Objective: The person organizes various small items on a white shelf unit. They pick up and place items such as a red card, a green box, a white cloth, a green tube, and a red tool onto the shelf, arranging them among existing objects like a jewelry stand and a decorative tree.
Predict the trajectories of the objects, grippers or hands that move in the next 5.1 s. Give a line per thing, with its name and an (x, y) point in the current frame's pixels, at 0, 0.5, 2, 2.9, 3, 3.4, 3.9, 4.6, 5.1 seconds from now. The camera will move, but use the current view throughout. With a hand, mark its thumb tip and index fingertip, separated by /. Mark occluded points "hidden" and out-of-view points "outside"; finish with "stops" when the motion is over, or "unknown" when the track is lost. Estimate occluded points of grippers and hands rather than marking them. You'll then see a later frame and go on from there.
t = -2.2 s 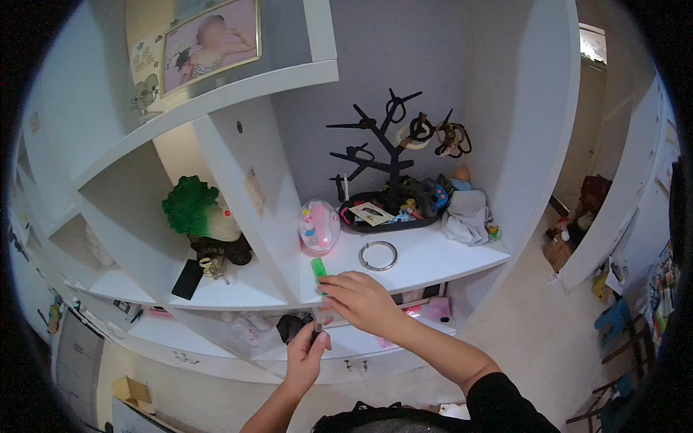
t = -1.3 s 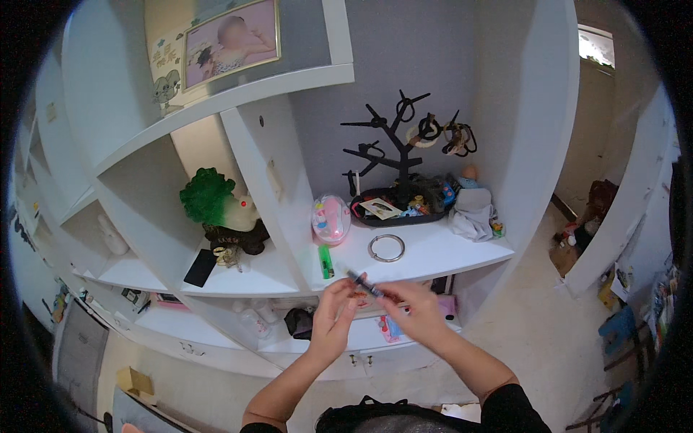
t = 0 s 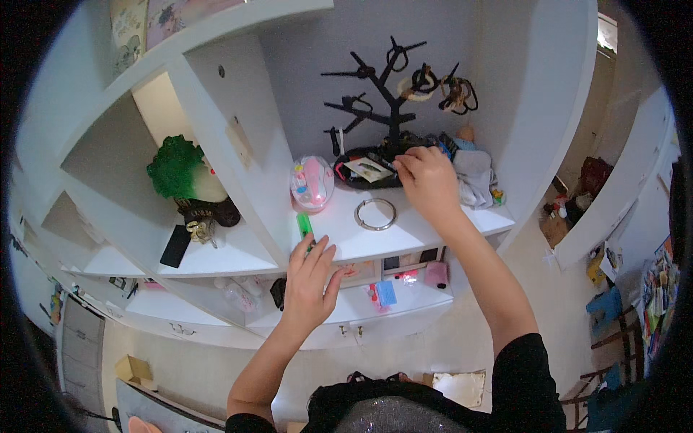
blue and red card: (382, 293) (383, 292) (436, 272) (362, 167) stops
pink wrapper: (379, 305) (379, 305) (379, 305) (379, 305) (379, 305) (379, 305) (377, 299) (408, 280) (429, 270)
right hand: (401, 164)/(403, 160) (400, 311)/(401, 305) (461, 276)/(457, 268) (388, 169)/(391, 152) (396, 174)/(398, 155) (412, 293)/(408, 286) (383, 310)/(390, 304) (420, 286)/(424, 284) (436, 276)/(439, 277)

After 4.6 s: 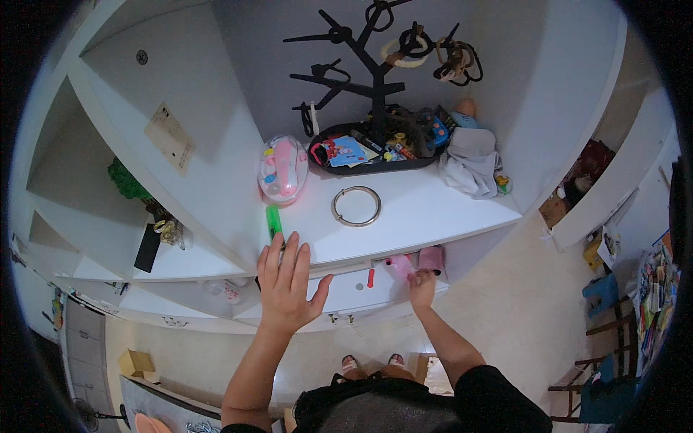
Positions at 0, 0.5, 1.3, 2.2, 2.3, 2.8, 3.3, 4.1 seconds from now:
pink wrapper: (400, 266) (423, 255) (347, 323) (302, 345) (304, 344) (307, 340) (311, 334) (310, 343)
small pink bag: (431, 258) (430, 257) (334, 317) (289, 334) (289, 333) (293, 330) (296, 325) (302, 329)
flat red nail file: (370, 278) (370, 278) (370, 278) (374, 275) (375, 277) (370, 290) (440, 189) (439, 187)
left hand: (322, 277)/(305, 246) (316, 277)/(302, 247) (333, 309)/(339, 303) (290, 326)/(297, 328) (291, 325)/(298, 327) (295, 318)/(304, 322) (302, 309)/(311, 315) (300, 318)/(308, 323)
right hand: (412, 273)/(418, 270) (430, 261)/(434, 262) (370, 328)/(370, 320) (375, 284)/(381, 281) (376, 285)/(380, 282) (379, 294)/(378, 290) (454, 200)/(454, 185) (425, 280)/(426, 271)

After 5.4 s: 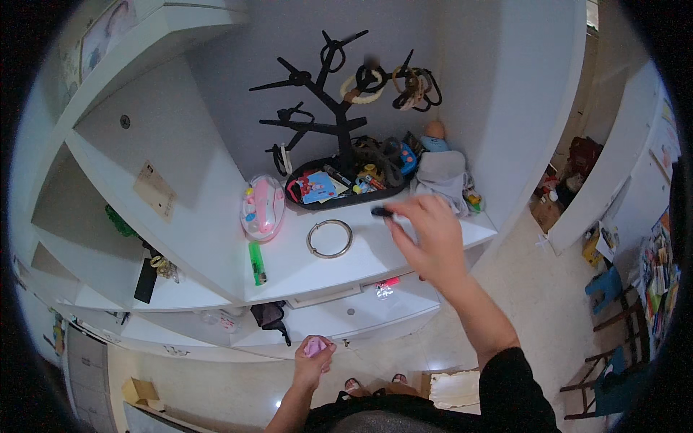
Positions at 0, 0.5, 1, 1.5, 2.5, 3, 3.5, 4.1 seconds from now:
pink wrapper: (315, 347) (300, 354) (302, 358) (298, 350) (289, 361) (281, 367) (278, 354) (281, 352)
small round red tin: (425, 276) (425, 276) (405, 293) (370, 318) (265, 260) stops
silver coin: (351, 312) (351, 312) (351, 312) (351, 312) (351, 312) (355, 283) (362, 221) hidden
left hand: (335, 347)/(328, 345) (317, 352)/(309, 349) (320, 357)/(314, 355) (316, 348)/(308, 345) (304, 358)/(298, 356) (297, 363)/(290, 362) (294, 351)/(288, 348) (300, 347)/(292, 345)
right hand: (397, 224)/(393, 203) (434, 290)/(431, 287) (419, 285)/(423, 274) (375, 329)/(371, 311) (370, 321)/(370, 313) (353, 314)/(355, 312) (373, 227)/(377, 222) (400, 300)/(396, 292)

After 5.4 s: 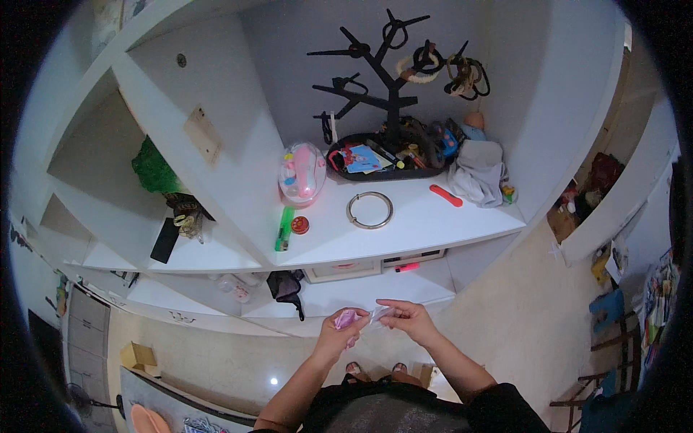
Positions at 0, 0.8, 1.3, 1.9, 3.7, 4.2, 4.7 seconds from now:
pink wrapper: (345, 319) (334, 319) (319, 320) (296, 318) (287, 320) (295, 319) (283, 330)
clear plastic bag: (378, 314) (360, 312) (356, 315) (342, 210) stops
silver bangle: (370, 210) (370, 210) (370, 210) (370, 210) (353, 154) stops
left hand: (367, 319)/(365, 317) (354, 314)/(351, 312) (343, 320)/(341, 317) (320, 315)/(317, 312) (307, 317)/(304, 315) (315, 315)/(311, 314) (299, 322)/(296, 324)
right hand: (383, 320)/(378, 301) (373, 320)/(368, 316) (361, 324)/(351, 306) (356, 212)/(355, 196) (370, 166)/(368, 159) (355, 247)/(349, 225) (408, 284)/(406, 270)

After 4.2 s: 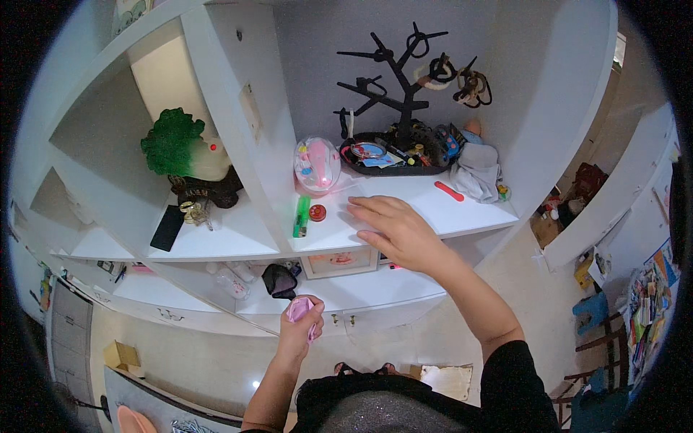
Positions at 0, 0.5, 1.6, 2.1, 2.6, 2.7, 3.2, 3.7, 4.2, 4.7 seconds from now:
pink wrapper: (300, 311) (284, 324) (298, 314) (279, 325) (275, 323) (278, 321) (291, 318) (295, 319) (280, 327) (268, 340)
neon pink lighter: (395, 265) (399, 265) (413, 285) (290, 217) (296, 211) stops
white cloth: (476, 172) (476, 172) (476, 172) (476, 172) (476, 172) (476, 172) (485, 136) (526, 158) (417, 273) (388, 285)
left hand: (320, 306)/(316, 305) (301, 316)/(297, 318) (315, 307)/(313, 309) (295, 316)/(294, 316) (290, 316)/(288, 317) (294, 314)/(292, 315) (309, 312)/(307, 312) (313, 312)/(311, 314) (296, 319)/(294, 321) (280, 332)/(278, 335)
right hand: (367, 234)/(361, 214) (400, 281)/(398, 267) (416, 304)/(416, 292) (316, 235)/(299, 208) (411, 205)/(404, 189) (452, 189)/(452, 175) (492, 157)/(499, 145) (539, 180)/(555, 173) (422, 290)/(419, 278) (394, 293)/(390, 284)

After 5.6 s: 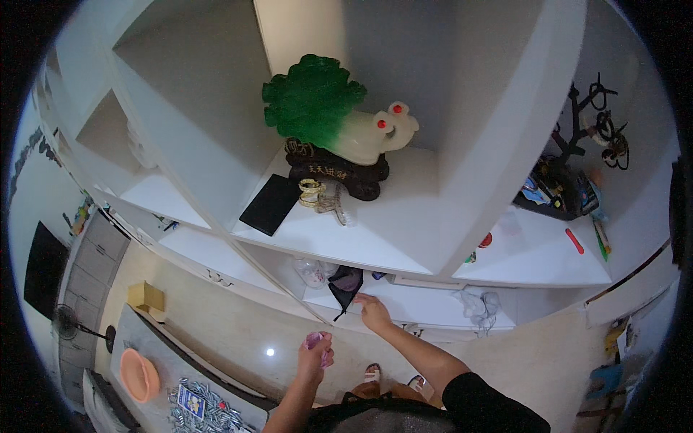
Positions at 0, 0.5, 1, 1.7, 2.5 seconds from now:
pink wrapper: (315, 341) (311, 338) (310, 335) (338, 316) hidden
small white ball: hidden hidden (374, 297) (545, 328) (561, 192)
small dark blue toy: (379, 275) hidden hidden (545, 296) (584, 200)
left hand: (331, 336)/(329, 337) (325, 335)/(323, 336) (326, 329)/(324, 331) (355, 315)/(352, 316) (366, 314)/(361, 316)
right hand: (366, 308)/(358, 298) (370, 273)/(372, 262) (379, 305)/(372, 297) (534, 320)/(550, 301) (581, 208)/(590, 179)

